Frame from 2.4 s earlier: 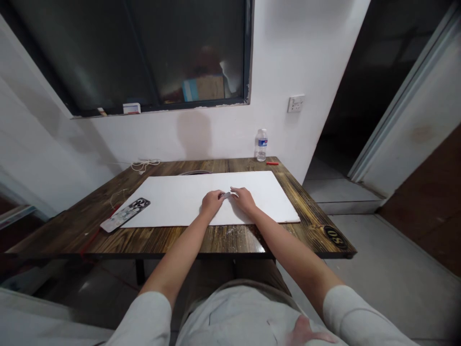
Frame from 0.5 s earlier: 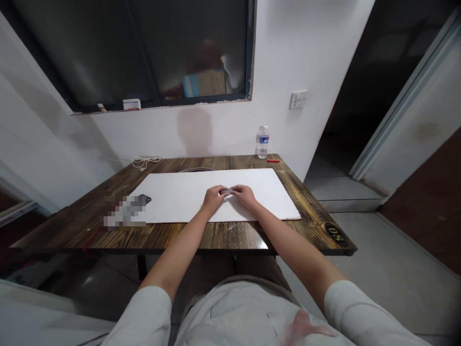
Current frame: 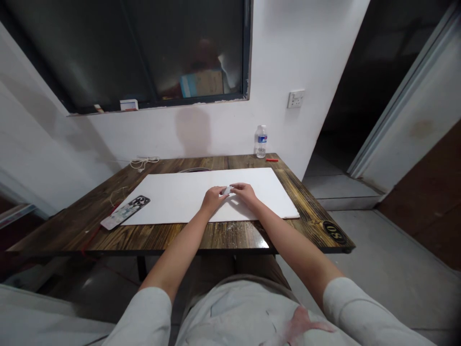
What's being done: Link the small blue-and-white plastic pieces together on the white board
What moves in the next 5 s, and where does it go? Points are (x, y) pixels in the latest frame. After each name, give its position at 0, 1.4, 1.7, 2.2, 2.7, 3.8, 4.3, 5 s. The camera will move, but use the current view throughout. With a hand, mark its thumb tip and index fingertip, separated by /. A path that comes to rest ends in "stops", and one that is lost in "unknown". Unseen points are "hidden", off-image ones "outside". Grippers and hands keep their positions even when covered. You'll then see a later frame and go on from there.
left hand: (228, 195)/(229, 189) (229, 191)/(229, 186) (228, 191)/(229, 185) (228, 190)/(231, 186) (225, 185)/(227, 188) (227, 189)/(229, 189) stops

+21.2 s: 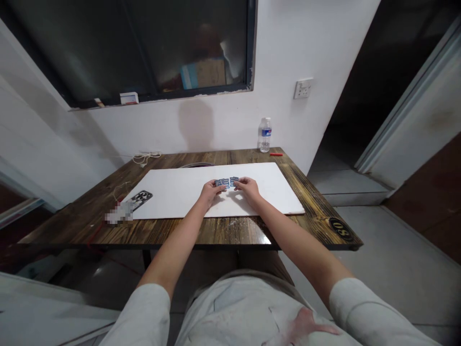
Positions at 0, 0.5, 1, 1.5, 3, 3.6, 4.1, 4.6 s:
small flat blue-and-white piece: hidden hidden hidden hidden hidden (237, 181) (235, 182) (251, 182)
left hand: (228, 186)/(223, 183) (229, 188)/(223, 185) (231, 191)/(225, 189) (229, 186)/(226, 185) (231, 188)/(231, 188) (230, 188)/(226, 186) (232, 189)/(229, 186) (232, 192)/(229, 190)

